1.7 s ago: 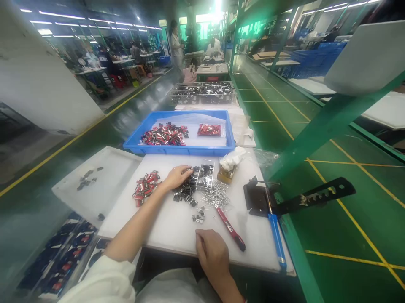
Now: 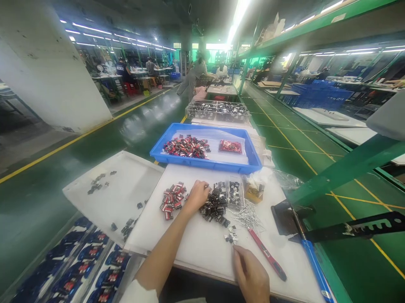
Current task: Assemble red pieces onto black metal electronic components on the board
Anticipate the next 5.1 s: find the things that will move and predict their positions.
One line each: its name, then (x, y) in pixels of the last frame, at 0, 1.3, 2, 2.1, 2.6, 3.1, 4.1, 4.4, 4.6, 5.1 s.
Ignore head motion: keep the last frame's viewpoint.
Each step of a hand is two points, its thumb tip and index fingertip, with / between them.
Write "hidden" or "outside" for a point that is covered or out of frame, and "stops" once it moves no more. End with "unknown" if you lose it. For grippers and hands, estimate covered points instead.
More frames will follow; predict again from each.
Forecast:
black metal component: hidden hidden hidden hidden hidden (226, 230) (228, 276) (231, 281) (231, 285) (234, 288)
left hand: (208, 188)/(210, 186) (210, 186)/(210, 181) (214, 191)/(214, 190) (215, 195)/(215, 194) (218, 203)/(219, 203) (225, 230)/(222, 225) (228, 276)/(223, 259) (232, 295)/(229, 268) (232, 297)/(230, 276) (235, 297)/(234, 281)
right hand: (236, 254)/(232, 250) (242, 247)/(238, 246) (243, 251)/(237, 250) (244, 252)/(237, 250) (244, 254)/(237, 251) (244, 256)/(237, 252) (233, 291)/(231, 273) (239, 294)/(234, 277) (240, 298)/(233, 279) (240, 300)/(236, 282)

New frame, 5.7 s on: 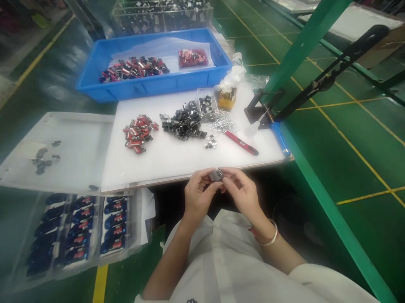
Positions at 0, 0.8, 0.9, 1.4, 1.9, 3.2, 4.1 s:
black metal component: (216, 175) (218, 175) (218, 176) (216, 176) (195, 161) (194, 150) (193, 151)
translucent white squeeze bottle: (249, 133) (249, 133) (249, 133) (249, 133) (249, 133) (253, 150) (230, 158)
left hand: (221, 183)/(214, 171) (221, 181)/(213, 171) (220, 181)/(215, 171) (219, 177)/(215, 175) (197, 161)/(191, 154) (192, 151)/(194, 144) (190, 152)/(196, 146)
right hand: (222, 179)/(219, 171) (223, 178)/(220, 174) (223, 180)/(220, 175) (221, 180)/(217, 179) (249, 156)/(247, 151) (243, 150)/(245, 141) (219, 156)/(221, 149)

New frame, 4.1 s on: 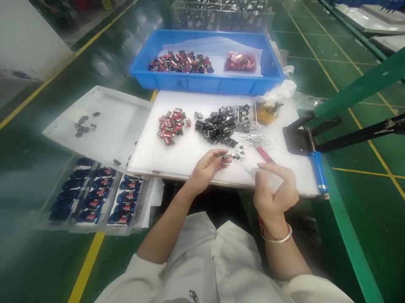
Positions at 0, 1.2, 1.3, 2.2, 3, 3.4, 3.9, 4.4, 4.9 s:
translucent white squeeze bottle: (267, 178) (264, 178) (265, 178) (266, 178) (268, 179) (287, 185) (280, 188) (270, 186) (269, 186)
left hand: (223, 158)/(227, 153) (223, 158)/(227, 153) (223, 158)/(228, 153) (223, 157)/(227, 153) (223, 158)/(227, 154) (229, 163)/(225, 152) (233, 168)/(227, 154) stops
right hand: (257, 173)/(260, 165) (254, 173)/(259, 165) (254, 173)/(259, 165) (255, 172)/(260, 165) (259, 172)/(262, 166) (283, 176)/(277, 172) (275, 179)/(271, 177) (260, 177)/(262, 173) (260, 178)/(262, 173)

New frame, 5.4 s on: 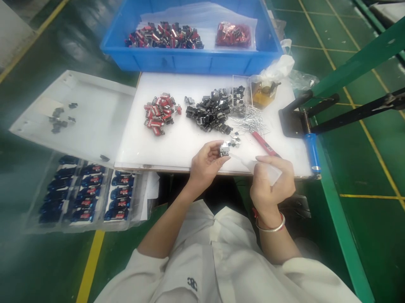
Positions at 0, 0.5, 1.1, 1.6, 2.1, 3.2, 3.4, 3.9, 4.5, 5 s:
translucent white squeeze bottle: (266, 172) (266, 172) (272, 172) (271, 172) (293, 169) (291, 141) (288, 137) stops
right hand: (256, 165)/(257, 159) (256, 165)/(257, 159) (265, 163)/(264, 159) (264, 163)/(263, 159) (295, 159)/(286, 155) (291, 144)/(302, 138) (277, 148)/(273, 147) (253, 140)/(249, 143) (242, 143)/(238, 143) (241, 140)/(239, 143)

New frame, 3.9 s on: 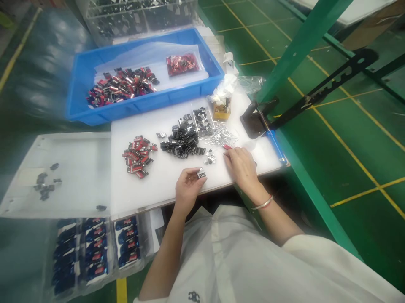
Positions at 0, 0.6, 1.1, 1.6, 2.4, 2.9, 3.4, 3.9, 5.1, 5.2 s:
black metal component: (201, 173) (201, 174) (201, 174) (200, 172) (203, 180) (207, 181) (209, 180) (213, 178) (229, 169) (230, 169)
small silver metal piece: hidden hidden (212, 159) (226, 162) (216, 170) (209, 174) (212, 173) (215, 172) hidden hidden
left hand: (206, 177)/(199, 171) (206, 177)/(199, 171) (206, 177)/(199, 172) (205, 176)/(198, 170) (210, 185)/(200, 176) (212, 187)/(202, 177) (218, 187)/(204, 178) (221, 184)/(207, 177) (240, 173)/(224, 169) (241, 173)/(225, 170)
right hand: (226, 155)/(224, 158) (217, 163)/(214, 163) (215, 161)/(214, 163) (225, 161)/(228, 163) (220, 172)/(219, 169) (215, 177)/(211, 174) (215, 176)/(212, 174) (217, 175)/(214, 173) (222, 170)/(229, 164) (222, 170)/(230, 164)

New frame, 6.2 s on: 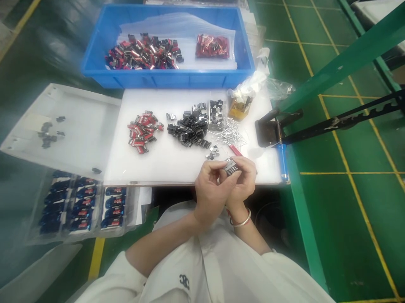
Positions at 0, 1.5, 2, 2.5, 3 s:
black metal component: (231, 167) (189, 177) (174, 170) (171, 146) (170, 145)
left hand: (238, 175)/(224, 166) (187, 174)/(189, 170) (171, 169)/(174, 164) (169, 145)/(170, 141) (164, 142)/(169, 140)
right hand: (224, 166)/(232, 161) (218, 155)/(216, 150) (206, 149)/(203, 147) (214, 91)/(209, 92) (217, 55)/(220, 56)

